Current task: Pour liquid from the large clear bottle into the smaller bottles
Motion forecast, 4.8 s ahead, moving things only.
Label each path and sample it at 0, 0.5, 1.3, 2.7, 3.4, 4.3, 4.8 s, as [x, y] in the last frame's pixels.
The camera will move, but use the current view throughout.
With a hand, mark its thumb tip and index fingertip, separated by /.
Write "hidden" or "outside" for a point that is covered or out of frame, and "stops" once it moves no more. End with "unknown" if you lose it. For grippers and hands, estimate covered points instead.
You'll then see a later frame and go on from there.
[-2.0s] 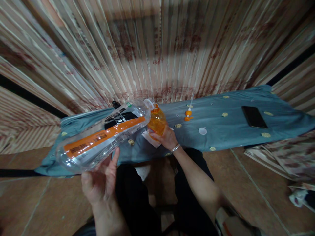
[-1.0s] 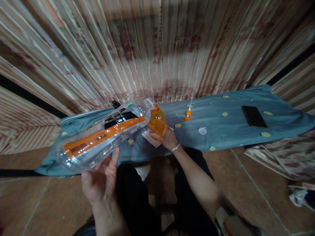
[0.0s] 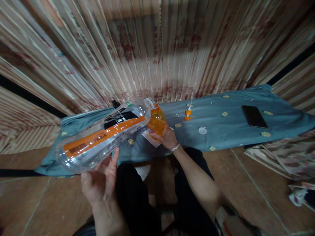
large clear bottle with orange and black label: [104, 135] [104, 135] [106, 136] [110, 134] [106, 137] stops

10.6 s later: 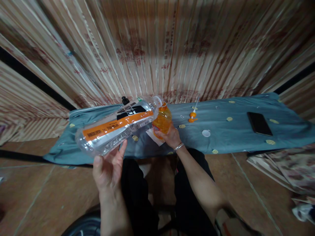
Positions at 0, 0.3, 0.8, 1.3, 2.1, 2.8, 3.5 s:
large clear bottle with orange and black label: [119, 127] [123, 125] [129, 126] [135, 125] [145, 125] [140, 124] [137, 127]
left hand: [100, 153]/[104, 135] [102, 148]/[107, 136] [108, 144]/[113, 134] [114, 140]/[120, 133] [126, 138]/[137, 133] [131, 140]/[142, 135] [132, 142]/[143, 139]

